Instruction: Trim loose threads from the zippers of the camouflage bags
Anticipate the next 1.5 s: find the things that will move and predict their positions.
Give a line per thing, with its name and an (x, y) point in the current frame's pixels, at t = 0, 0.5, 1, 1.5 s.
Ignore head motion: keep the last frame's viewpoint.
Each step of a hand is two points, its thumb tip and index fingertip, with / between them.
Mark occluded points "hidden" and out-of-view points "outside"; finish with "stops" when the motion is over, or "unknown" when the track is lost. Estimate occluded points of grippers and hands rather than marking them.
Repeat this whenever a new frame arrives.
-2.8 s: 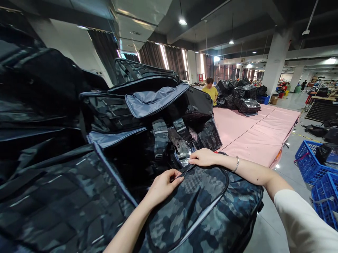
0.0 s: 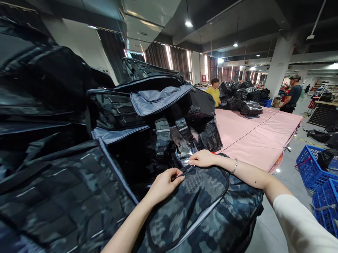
left hand: (185, 177)/(182, 179) (184, 176)/(181, 179) (184, 174)/(185, 172) (183, 170)/(184, 172)
right hand: (189, 163)/(194, 166) (187, 164)/(195, 165) (188, 154)/(192, 160) (199, 138)/(199, 138)

